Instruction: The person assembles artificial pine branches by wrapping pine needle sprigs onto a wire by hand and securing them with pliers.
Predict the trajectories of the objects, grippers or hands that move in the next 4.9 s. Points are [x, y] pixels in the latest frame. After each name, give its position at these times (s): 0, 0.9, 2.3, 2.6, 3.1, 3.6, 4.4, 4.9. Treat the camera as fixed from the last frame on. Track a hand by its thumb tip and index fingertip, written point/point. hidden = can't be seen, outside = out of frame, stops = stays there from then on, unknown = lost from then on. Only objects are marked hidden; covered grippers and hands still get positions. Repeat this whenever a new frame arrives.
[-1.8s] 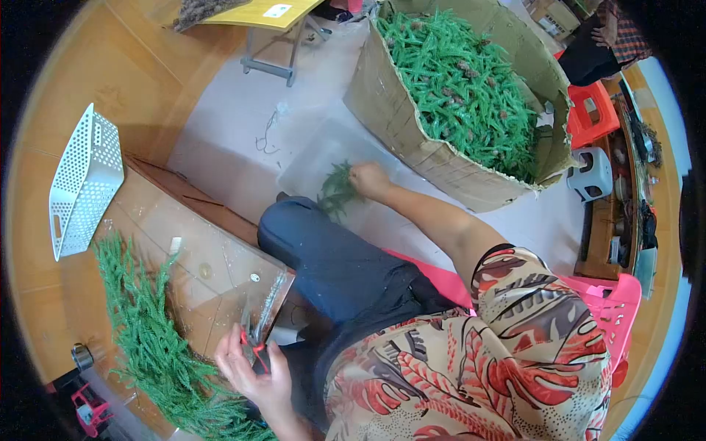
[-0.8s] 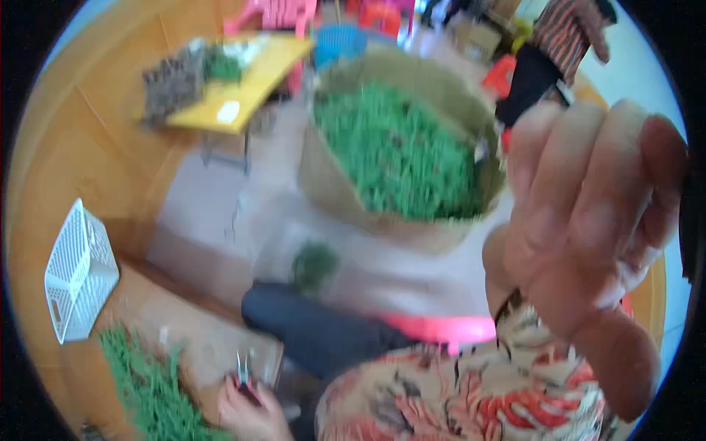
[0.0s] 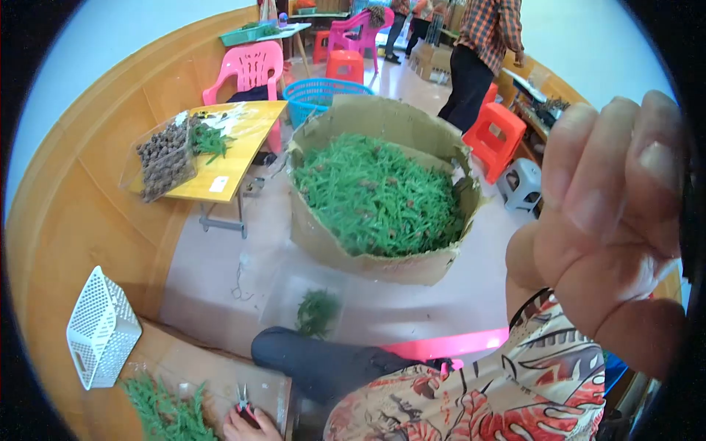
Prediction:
pine branch on a wire stem: hidden hidden hidden hidden [164, 434] outside outside outside
left hand: [256, 410]/[234, 411] outside unknown

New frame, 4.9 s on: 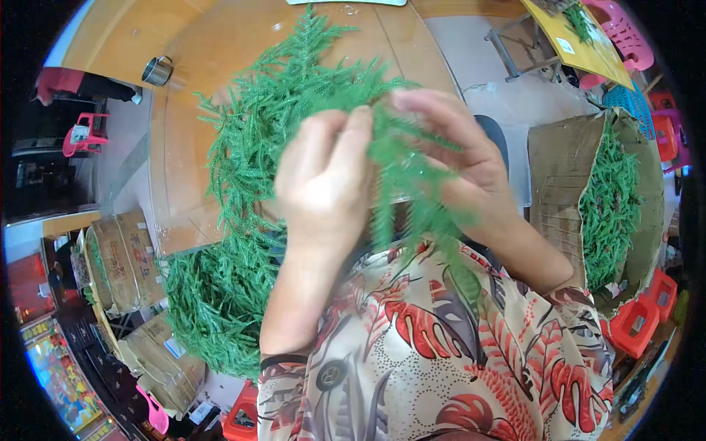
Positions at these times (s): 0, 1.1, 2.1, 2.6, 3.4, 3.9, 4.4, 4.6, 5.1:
pine branch on a wire stem: [403, 165] [455, 172] [410, 167] [398, 194] [393, 211] [394, 225] [398, 229] stops
left hand: [357, 141]/[362, 117] [302, 206]/[331, 132] [381, 208]/[407, 194] [390, 205]/[383, 211] [408, 221]/[391, 197] [416, 236]/[401, 208] [421, 244]/[401, 208] [402, 247]/[408, 214] [399, 245]/[400, 213]
right hand: [409, 164]/[405, 105] [537, 161]/[504, 156] [459, 208]/[461, 181] [438, 218]/[436, 202] [433, 218]/[430, 215] [426, 236]/[420, 223] [432, 215]/[430, 234] [441, 223]/[438, 237] [438, 224]/[434, 233]

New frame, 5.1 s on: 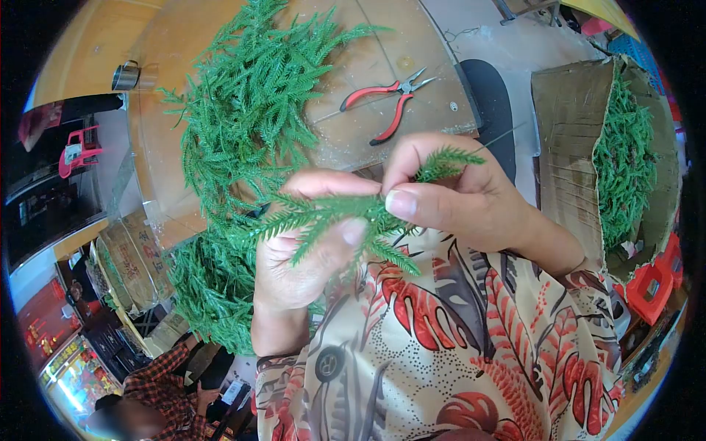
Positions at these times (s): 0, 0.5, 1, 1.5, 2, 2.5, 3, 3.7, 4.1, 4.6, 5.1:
pine branch on a wire stem: [359, 209] [366, 220] [387, 225] [407, 250] [433, 251] [455, 171] [459, 136] [474, 168] [480, 161] [472, 177] [447, 173]
left hand: [359, 228]/[358, 186] [358, 229]/[367, 188] [357, 174]/[381, 182] [413, 230]/[436, 217] [421, 247]/[445, 219] [438, 160]/[434, 140] [455, 135]/[442, 120] [465, 174]/[459, 152] [472, 157]/[465, 147] [447, 154]/[447, 158] [433, 181]/[431, 165]
right hand: [402, 200]/[400, 211] [401, 201]/[388, 211] [455, 234]/[447, 234] [430, 262]/[404, 248] [461, 266]/[432, 240] [480, 197]/[497, 182] [474, 175]/[494, 169] [489, 196]/[504, 185] [516, 175]/[500, 177] [524, 167]/[480, 159] [483, 184]/[461, 159]

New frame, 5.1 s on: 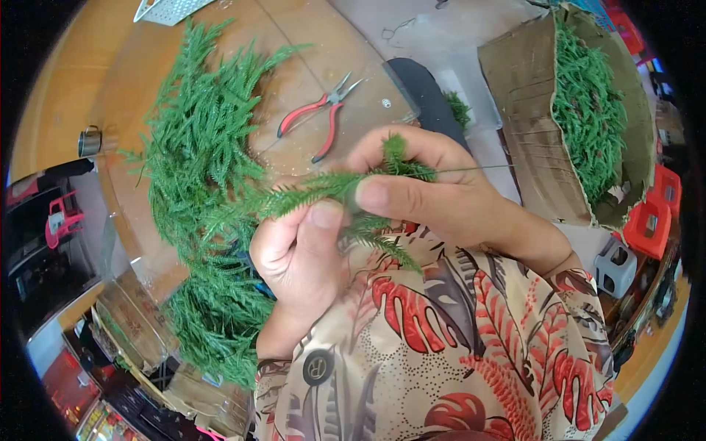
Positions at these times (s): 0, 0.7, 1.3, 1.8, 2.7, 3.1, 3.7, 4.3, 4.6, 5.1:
pine branch on a wire stem: [336, 193] [338, 177] [328, 205] [334, 207] [346, 190] [346, 186] [327, 188] [334, 195] [332, 196] [328, 197]
left hand: [324, 206]/[328, 186] [311, 215]/[317, 160] [262, 209]/[304, 190] [278, 224]/[314, 195] [324, 188]/[276, 169] [304, 182]/[276, 151] [281, 209]/[251, 190] [307, 241]/[260, 219] [288, 233]/[268, 189] [283, 225]/[248, 200]
right hand: [369, 197]/[348, 174] [361, 168]/[339, 171] [347, 188]/[333, 193] [351, 194]/[340, 209] [348, 205]/[350, 186] [358, 206]/[353, 178] [343, 173]/[329, 175] [356, 179]/[340, 180] [358, 185]/[342, 183] [353, 177]/[339, 183]

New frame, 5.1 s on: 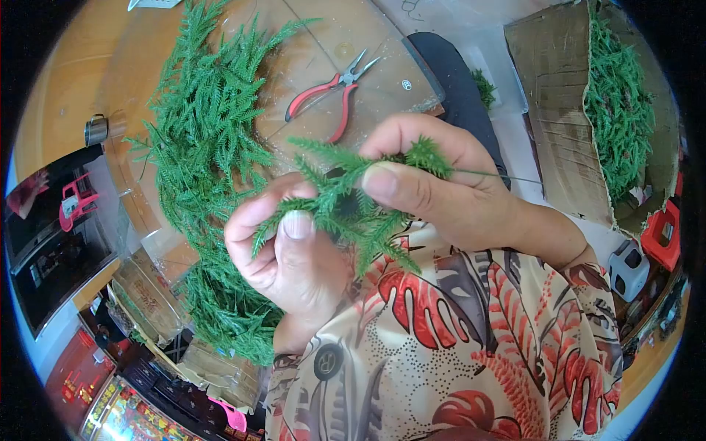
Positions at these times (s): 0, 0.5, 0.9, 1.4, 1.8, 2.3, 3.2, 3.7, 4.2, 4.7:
pine branch on a wire stem: [351, 198] [350, 200] [355, 202] [359, 196] [364, 189] [372, 192] [373, 180] [384, 173] [393, 175] [437, 143]
left hand: [301, 227]/[261, 197] [286, 205]/[298, 155] [285, 228]/[335, 199] [355, 213]/[329, 204] [330, 222]/[317, 217] [327, 224]/[343, 189] [330, 184]/[317, 176] [375, 188]/[347, 169] [308, 220]/[303, 131] [357, 110]/[320, 71]
right hand: [381, 181]/[364, 182] [381, 188]/[362, 192] [384, 198]/[363, 203] [373, 188]/[356, 177] [387, 182]/[352, 152] [401, 168]/[369, 154] [394, 173]/[370, 158] [406, 151]/[384, 139] [420, 141]/[392, 134] [462, 120]/[441, 109]

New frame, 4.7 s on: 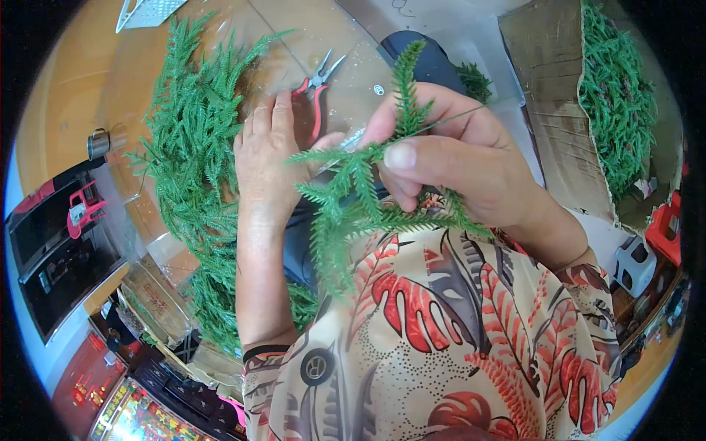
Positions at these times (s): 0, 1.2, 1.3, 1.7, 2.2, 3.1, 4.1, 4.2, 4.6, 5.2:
red-handled needle-nose pliers: [313, 86] [277, 229] [272, 231] [270, 232] [277, 241] [302, 256] [273, 226] [274, 225] [276, 224] [301, 248]
pine branch on a wire stem: [370, 185] [401, 262] [396, 263] [395, 267] [402, 269] [417, 275] [348, 180] [340, 192] [347, 195] [335, 218]
left hand: [324, 132]/[285, 96] [254, 283]/[255, 198] [250, 287]/[250, 200] [250, 286]/[253, 201] [253, 292]/[260, 210] [272, 294]/[291, 228] [270, 284]/[265, 212] [270, 280]/[256, 200] [264, 268]/[258, 191] [279, 272]/[273, 201]
right hand: [397, 157]/[377, 145] [393, 230]/[348, 221] [392, 229]/[376, 233] [380, 236]/[425, 239] [394, 233]/[379, 239] [402, 250]/[386, 255] [376, 232]/[373, 214] [374, 246]/[367, 224] [391, 253]/[389, 230] [388, 270]/[390, 249]

